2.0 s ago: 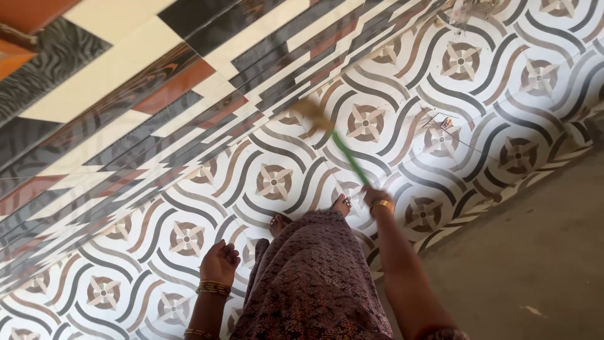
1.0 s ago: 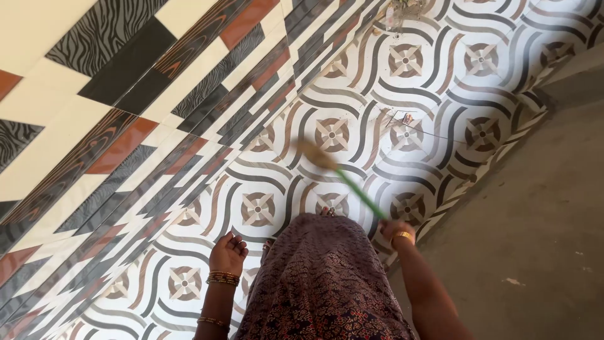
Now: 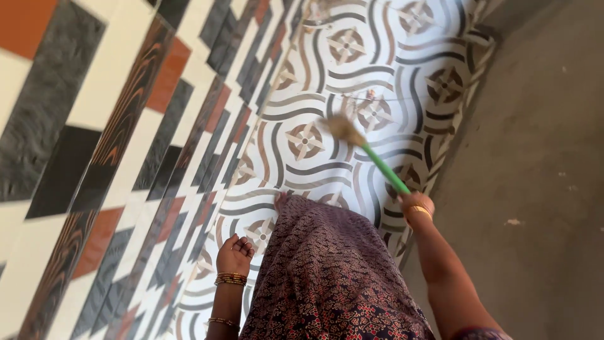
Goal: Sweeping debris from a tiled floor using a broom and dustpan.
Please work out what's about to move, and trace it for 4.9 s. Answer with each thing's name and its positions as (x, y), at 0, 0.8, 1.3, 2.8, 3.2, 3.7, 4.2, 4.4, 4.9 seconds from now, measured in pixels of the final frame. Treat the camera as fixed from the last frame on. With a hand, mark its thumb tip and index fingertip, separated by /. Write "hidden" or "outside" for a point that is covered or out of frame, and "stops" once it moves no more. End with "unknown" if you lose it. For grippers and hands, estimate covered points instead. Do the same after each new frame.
grass broom with green handle: (368, 151) (384, 168) (330, 304) (390, 206) (418, 66) (437, 112) (481, 88) (479, 68) (479, 51)
left hand: (235, 236)/(237, 238) (231, 129)/(230, 134) (269, 131)/(266, 134) (307, 91)/(305, 95) (319, 51)/(317, 55) (315, 58)/(314, 62) (380, 75)/(379, 81) (376, 85)/(375, 91) (371, 87)/(371, 92)
right hand: (401, 201)/(400, 199) (383, 231)/(382, 232) outside/(292, 338) (375, 190)/(375, 191) (387, 127)/(391, 118) (403, 133)/(401, 134) (459, 131)/(459, 122) (469, 115)/(465, 111) (473, 99)/(469, 91)

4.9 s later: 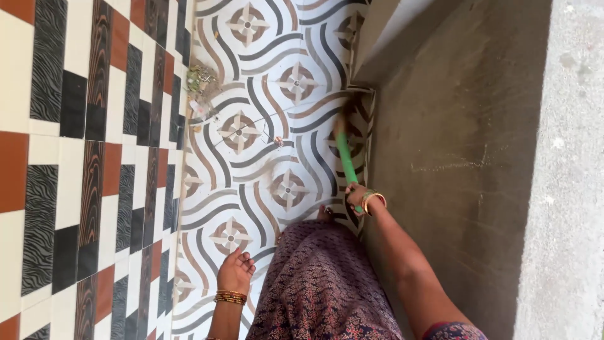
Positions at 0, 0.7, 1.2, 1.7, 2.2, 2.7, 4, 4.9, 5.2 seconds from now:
grass broom with green handle: (344, 153) (284, 196) (325, 227) (266, 190) (302, 234) (302, 137) (256, 229) (219, 223) (217, 301)
left hand: (238, 251)/(240, 255) (207, 265)/(210, 269) (203, 261)/(206, 265) (203, 269)/(206, 272) (216, 282)/(220, 284) (240, 284)/(244, 286) (231, 305)/(235, 307) (162, 307)/(167, 307) (157, 335)/(163, 334)
right hand: (352, 204)/(347, 194) (296, 249)/(294, 236) (336, 278)/(335, 266) (284, 218)/(282, 219) (377, 241)/(366, 239) (358, 175)/(352, 173) (339, 228)/(327, 226) (293, 254)/(287, 247) (250, 282)/(259, 278)

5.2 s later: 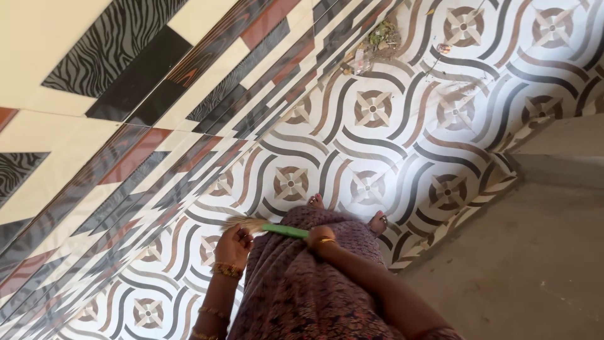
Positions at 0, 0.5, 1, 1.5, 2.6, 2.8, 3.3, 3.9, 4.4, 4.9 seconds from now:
grass broom with green handle: (274, 229) (330, 147) (346, 176) (399, 138) (409, 55) (426, 44) outside (430, 75) (414, 91) (522, 19)
pile of leaves and dust: (380, 38) (380, 38) (380, 38) (380, 38) (380, 38) (380, 38) outside outside stops
left hand: (236, 225)/(239, 227) (236, 221)/(239, 223) (261, 202)/(263, 204) (270, 177)/(271, 180) (294, 157)/(297, 159) (290, 148)/(293, 150) (296, 142)/(298, 146) (332, 113)/(333, 117) (332, 121)/(333, 125) (323, 138)/(325, 142)
right hand: (311, 238)/(318, 239) (366, 194)/(361, 192) (393, 250)/(384, 243) (410, 212)/(406, 206) (454, 107)/(445, 105) (461, 100)/(452, 97) (492, 64)/(486, 63) (472, 146)/(464, 147) (476, 137)/(467, 139) (512, 93)/(508, 88)

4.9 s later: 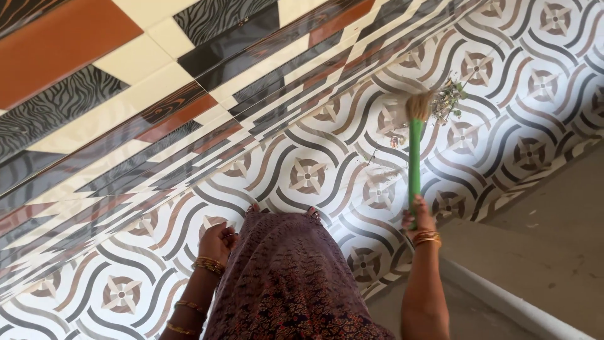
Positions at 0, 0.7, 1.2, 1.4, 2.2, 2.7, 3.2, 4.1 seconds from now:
grass broom with green handle: (415, 146) (291, 202) (389, 126) (343, 174) (409, 167) (356, 236) (426, 181) (402, 164)
left hand: (223, 223)/(225, 226) (234, 217)/(236, 220) (219, 240)/(220, 241) (232, 225)/(234, 227) (254, 207)/(257, 211) (257, 208)/(261, 212) (262, 203)/(264, 207) (247, 210)/(248, 214)
right hand: (403, 205)/(401, 199) (346, 236)/(341, 237) (383, 186)/(381, 185) (368, 238)/(366, 232) (404, 237)/(401, 234) (395, 302)/(391, 297) (405, 260)/(405, 259) (388, 237)/(385, 234)

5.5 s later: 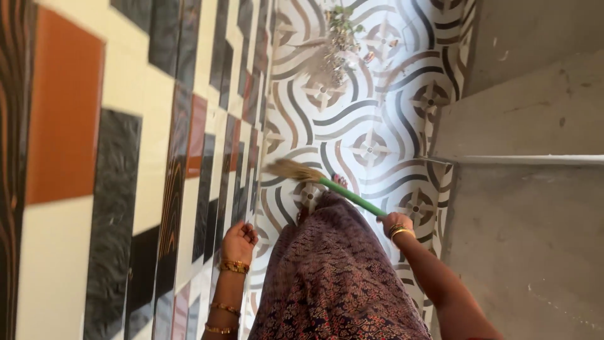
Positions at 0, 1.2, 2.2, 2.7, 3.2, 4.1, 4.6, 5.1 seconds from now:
grass broom with green handle: (327, 183) (371, 118) (394, 177) (385, 174) (393, 104) (377, 72) (361, 242) (385, 275)
left hand: (239, 224)/(243, 227) (250, 163)/(251, 166) (276, 84)/(275, 89) (269, 84)/(267, 88) (269, 76)/(267, 80) (253, 53)/(252, 58) (266, 82)/(264, 85) (282, 107)/(279, 110)
right hand: (389, 222)/(376, 219) (414, 165)/(405, 162) (357, 254)/(359, 251) (342, 190)/(343, 193) (353, 174)/(356, 174) (343, 124)/(345, 119) (304, 287)/(311, 280) (355, 264)/(360, 263)

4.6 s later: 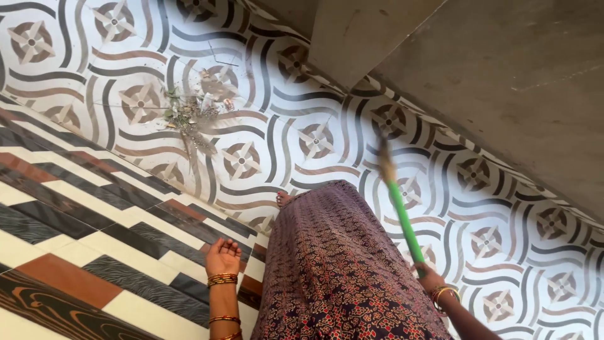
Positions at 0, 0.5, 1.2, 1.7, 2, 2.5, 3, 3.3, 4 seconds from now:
grass broom with green handle: (397, 201) (437, 196) (399, 149) (347, 151) (274, 125) (321, 144) (269, 89) (258, 70) (270, 85)
left hand: (219, 239)/(221, 242) (249, 241)/(251, 244) (279, 237)/(282, 239) (271, 247)/(274, 249) (235, 248)/(239, 249) (219, 237)/(225, 238) (223, 240)/(228, 241) (231, 235)/(236, 235) (269, 195)/(274, 195)
right hand: (415, 276)/(411, 265) (415, 217)/(416, 212) (475, 220)/(457, 211) (355, 192)/(353, 192) (345, 178)/(335, 171) (308, 152)/(309, 156) (295, 135)/(293, 129) (268, 87)/(271, 84) (298, 108)/(294, 106)

